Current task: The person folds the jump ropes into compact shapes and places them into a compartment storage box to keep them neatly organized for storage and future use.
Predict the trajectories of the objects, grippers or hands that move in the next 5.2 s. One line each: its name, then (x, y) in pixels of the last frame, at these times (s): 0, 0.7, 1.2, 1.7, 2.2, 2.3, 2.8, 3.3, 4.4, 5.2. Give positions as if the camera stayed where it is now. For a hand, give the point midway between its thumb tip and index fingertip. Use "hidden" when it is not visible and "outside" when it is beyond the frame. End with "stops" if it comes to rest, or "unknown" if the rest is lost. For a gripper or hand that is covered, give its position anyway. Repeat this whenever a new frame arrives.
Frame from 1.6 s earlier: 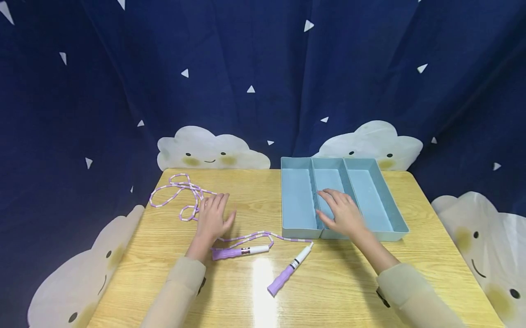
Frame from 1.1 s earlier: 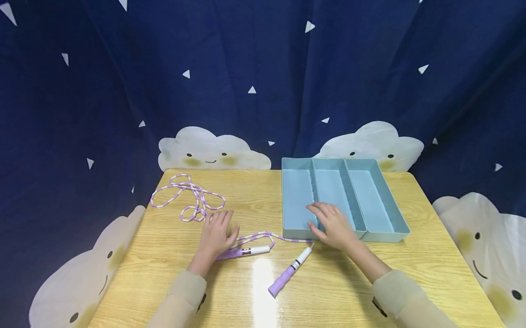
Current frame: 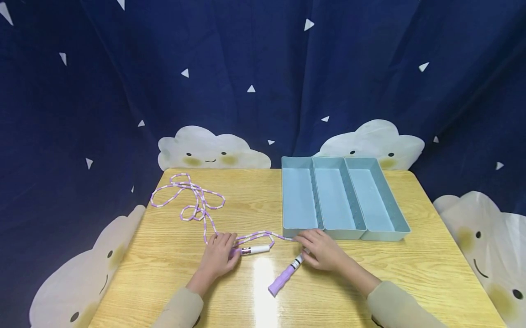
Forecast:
purple and white jump rope: (246, 251) (246, 251) (246, 251) (247, 251) (247, 251) (247, 252) (248, 253) (254, 251) (265, 241) (268, 240)
left hand: (240, 242) (241, 250) (241, 252) (241, 253) (242, 254) (242, 255) (242, 256) (249, 254) (261, 250) (268, 253)
right hand: (300, 245) (300, 257) (301, 260) (300, 261) (299, 261) (299, 261) (299, 257) (298, 250) (293, 240) (289, 236)

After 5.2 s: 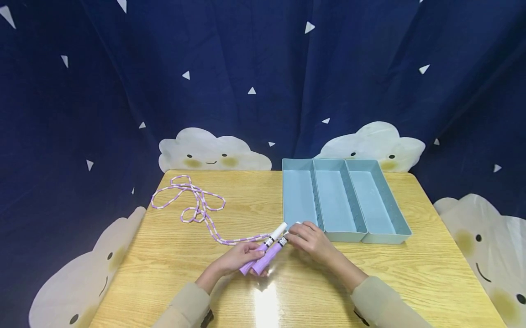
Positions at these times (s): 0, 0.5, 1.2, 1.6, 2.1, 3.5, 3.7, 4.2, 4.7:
purple and white jump rope: (268, 242) (271, 239) (272, 239) (272, 237) (270, 235) (269, 231) (270, 232) (270, 230) (267, 221)
left hand: (268, 255) (273, 253) (275, 254) (275, 254) (278, 252) (273, 251) (272, 253) (273, 250) (270, 243)
right hand: (290, 238) (287, 238) (281, 232) (278, 231) (278, 224) (278, 219) (279, 213) stops

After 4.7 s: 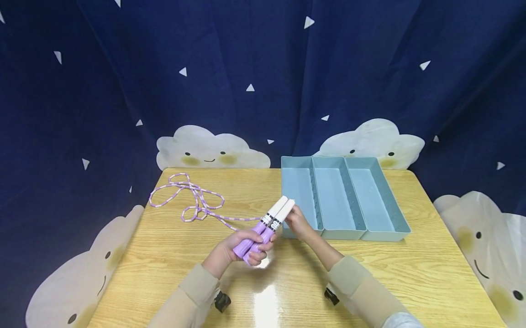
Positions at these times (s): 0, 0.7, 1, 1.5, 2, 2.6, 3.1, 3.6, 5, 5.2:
purple and white jump rope: (266, 220) (258, 210) (255, 207) (252, 200) (249, 195) (246, 191) (241, 189) (235, 188) (238, 189) (240, 190)
left hand: (269, 242) (262, 230) (260, 228) (258, 221) (255, 214) (253, 211) (248, 208) (243, 206) (247, 208) (247, 209)
right hand: (280, 210) (281, 211) (280, 214) (278, 218) (279, 224) (284, 226) (287, 227) (288, 228) (298, 223) (298, 223)

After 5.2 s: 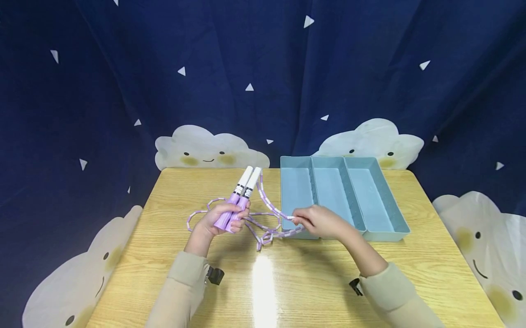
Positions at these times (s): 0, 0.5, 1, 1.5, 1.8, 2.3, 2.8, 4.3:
purple and white jump rope: (239, 190) (246, 194) (252, 202) (257, 210) (262, 215) (266, 223) stops
left hand: (247, 209) (250, 213) (252, 223) (254, 229) (257, 233) (260, 237) stops
right hand: (298, 224) (296, 223) (295, 220) (290, 220) (285, 220) (277, 219) (272, 217) (270, 213)

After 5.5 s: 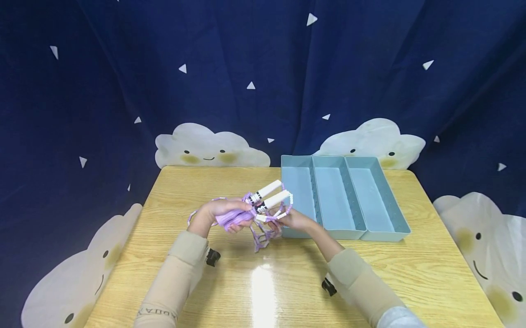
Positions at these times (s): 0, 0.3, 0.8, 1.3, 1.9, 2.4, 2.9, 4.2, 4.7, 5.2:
purple and white jump rope: (256, 198) (253, 195) (250, 193) (250, 190) (244, 186) (243, 187) (246, 191) (254, 214) (262, 219) (267, 223)
left hand: (251, 216) (251, 211) (249, 208) (249, 206) (244, 202) (246, 202) (250, 205) (251, 229) (256, 236) (260, 239)

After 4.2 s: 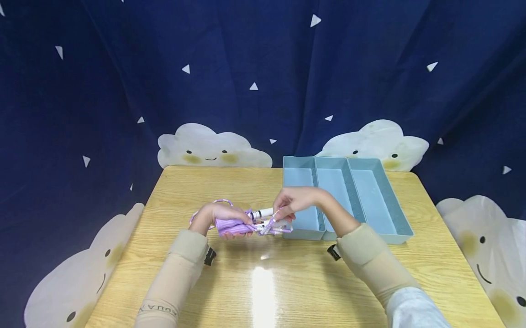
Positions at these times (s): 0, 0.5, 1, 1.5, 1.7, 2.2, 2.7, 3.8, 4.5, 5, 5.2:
purple and white jump rope: (256, 215) (264, 220) (269, 224) (269, 223) (269, 222) (264, 213) (259, 201) (249, 189) (245, 186) stops
left hand: (252, 230) (257, 237) (262, 240) (262, 240) (262, 238) (260, 230) (258, 219) (250, 205) (248, 203) stops
right hand: (281, 220) (276, 218) (272, 216) (270, 215) (269, 212) (264, 211) (265, 210) (267, 223) (274, 227) (277, 223) (278, 223)

